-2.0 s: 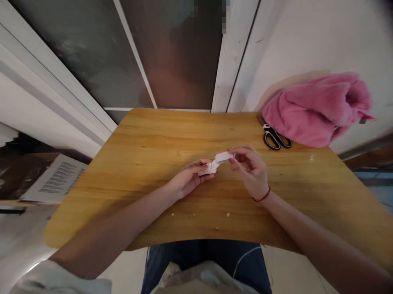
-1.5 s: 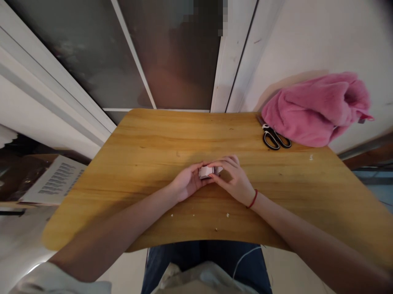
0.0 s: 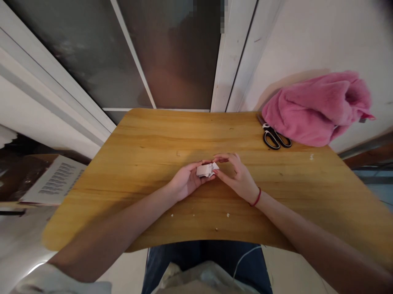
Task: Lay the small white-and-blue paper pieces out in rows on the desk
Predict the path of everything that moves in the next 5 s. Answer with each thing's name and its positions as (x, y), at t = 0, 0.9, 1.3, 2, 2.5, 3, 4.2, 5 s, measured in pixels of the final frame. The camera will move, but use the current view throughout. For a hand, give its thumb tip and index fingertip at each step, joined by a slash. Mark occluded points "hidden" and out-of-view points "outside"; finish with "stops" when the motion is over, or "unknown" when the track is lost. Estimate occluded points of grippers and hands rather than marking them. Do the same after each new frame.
right hand: (215, 170)/(214, 160) (214, 172)/(216, 158) (214, 172)/(212, 160) (222, 166)/(222, 152) (223, 166)/(225, 151) (218, 170)/(219, 152) (221, 165)/(223, 157) (207, 178)/(207, 168)

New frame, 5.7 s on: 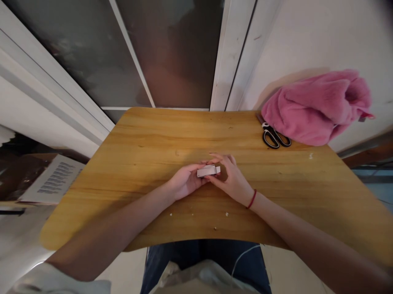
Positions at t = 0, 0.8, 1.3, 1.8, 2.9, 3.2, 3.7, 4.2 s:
right hand: (208, 176)/(209, 155) (210, 174)/(210, 156) (214, 171)/(215, 154) (218, 169)/(216, 164) (211, 174)/(210, 171) (212, 173)/(209, 166) (217, 169)/(213, 161) (210, 179)/(201, 165)

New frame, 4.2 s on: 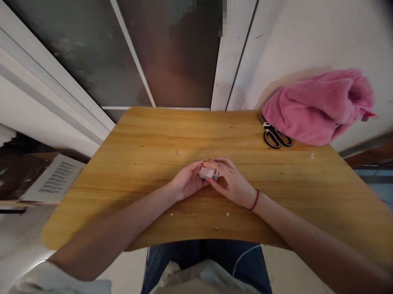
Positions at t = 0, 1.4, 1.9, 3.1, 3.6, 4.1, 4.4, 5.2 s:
stack of small white-and-blue paper pieces: (208, 173) (212, 171) (214, 172) (213, 169) stops
left hand: (205, 161)/(213, 163) (212, 169)/(217, 161) (212, 171)/(217, 162) (213, 172)/(216, 161) (210, 170)/(214, 160) (207, 166)/(211, 159) (205, 165)/(209, 159) (206, 162)/(213, 161)
right hand: (211, 179)/(202, 165) (210, 176)/(208, 164) (210, 177)/(205, 162) (213, 174)/(209, 165) (215, 172)/(213, 159) (217, 170)/(215, 161) (219, 169)/(217, 163) (219, 170)/(218, 163)

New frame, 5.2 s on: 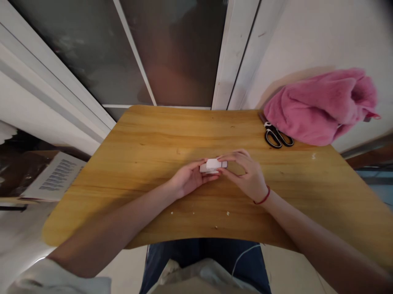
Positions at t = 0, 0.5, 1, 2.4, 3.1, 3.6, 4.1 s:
right hand: (219, 169)/(219, 162) (214, 172)/(215, 160) (223, 163)/(224, 156) (213, 172)/(214, 163) (216, 170)/(215, 161) (222, 165)/(226, 149) (211, 174)/(213, 159)

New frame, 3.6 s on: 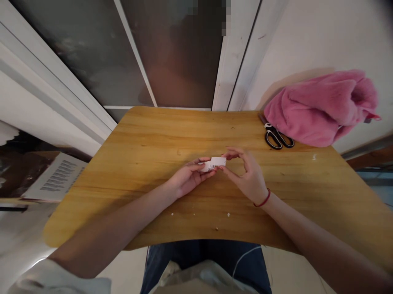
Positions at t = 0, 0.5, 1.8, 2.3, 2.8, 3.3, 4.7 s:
left hand: (207, 166)/(209, 159) (208, 162)/(216, 161) (211, 168)/(215, 161) (208, 166)/(213, 161) (206, 165)/(209, 159) (206, 162)/(212, 160) (208, 162)/(216, 163)
right hand: (223, 166)/(227, 150) (212, 175)/(213, 161) (213, 174)/(210, 162) (216, 172)/(214, 160) (221, 167)/(221, 157) (218, 169)/(218, 160) (212, 173)/(217, 155)

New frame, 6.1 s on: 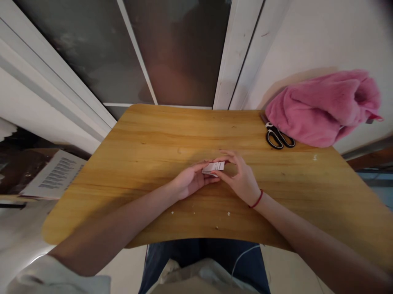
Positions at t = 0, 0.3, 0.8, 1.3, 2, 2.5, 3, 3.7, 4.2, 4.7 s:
right hand: (214, 170)/(217, 156) (216, 169)/(219, 152) (223, 163)/(228, 149) (214, 171)/(219, 153) (221, 166)/(225, 149) (212, 174)/(216, 153) (211, 174)/(213, 154) (213, 173)/(216, 153) (219, 169)/(221, 151) (225, 165)/(231, 147)

